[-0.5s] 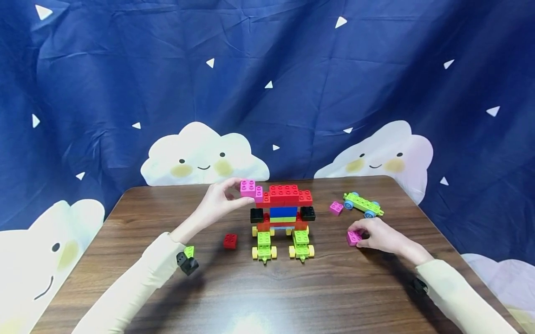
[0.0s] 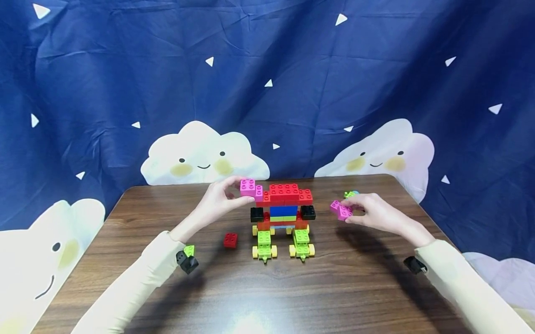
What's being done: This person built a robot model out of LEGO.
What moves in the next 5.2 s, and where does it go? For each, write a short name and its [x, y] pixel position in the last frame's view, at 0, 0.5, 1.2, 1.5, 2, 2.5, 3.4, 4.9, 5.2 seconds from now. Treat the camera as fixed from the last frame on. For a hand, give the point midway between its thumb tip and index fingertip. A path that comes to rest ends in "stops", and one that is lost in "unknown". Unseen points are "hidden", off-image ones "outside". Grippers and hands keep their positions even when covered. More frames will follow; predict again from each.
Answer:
pink square LEGO brick: [344, 212] [328, 190] [312, 189] stops
right hand: [348, 213] [333, 192] [314, 191] [315, 190] [314, 191] [314, 191] [331, 176] [342, 209] [342, 208]

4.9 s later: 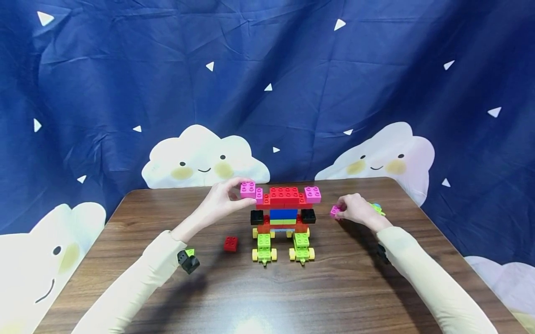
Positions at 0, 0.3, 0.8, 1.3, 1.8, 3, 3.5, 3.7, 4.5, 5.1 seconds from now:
pink square LEGO brick: [335, 212] [335, 212] [334, 197] [335, 185] [331, 182] [320, 187] stops
left hand: [260, 192] [261, 191] [271, 185] [301, 183] [316, 193] stops
right hand: [342, 212] [342, 211] [342, 196] [343, 184] [338, 181] [327, 187] stops

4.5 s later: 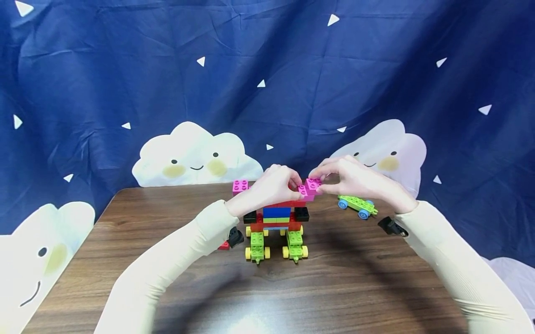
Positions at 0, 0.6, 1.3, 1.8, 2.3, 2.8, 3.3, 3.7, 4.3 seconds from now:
left hand: [308, 192] [308, 192] [308, 191] [307, 192] [307, 192] [307, 192] [308, 191] [308, 191] [305, 181]

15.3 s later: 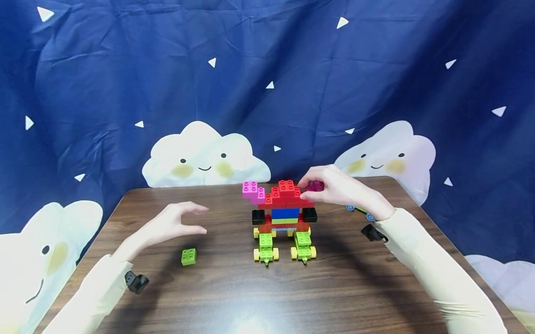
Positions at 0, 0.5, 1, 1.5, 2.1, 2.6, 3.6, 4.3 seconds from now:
lime green square LEGO brick: [189, 256] [189, 256] [190, 254] [200, 216] [221, 178] [261, 169] [288, 181] [288, 181]
left hand: [213, 220] [194, 254] [194, 255] [204, 219] [223, 180] [263, 171] [291, 181] [297, 182]

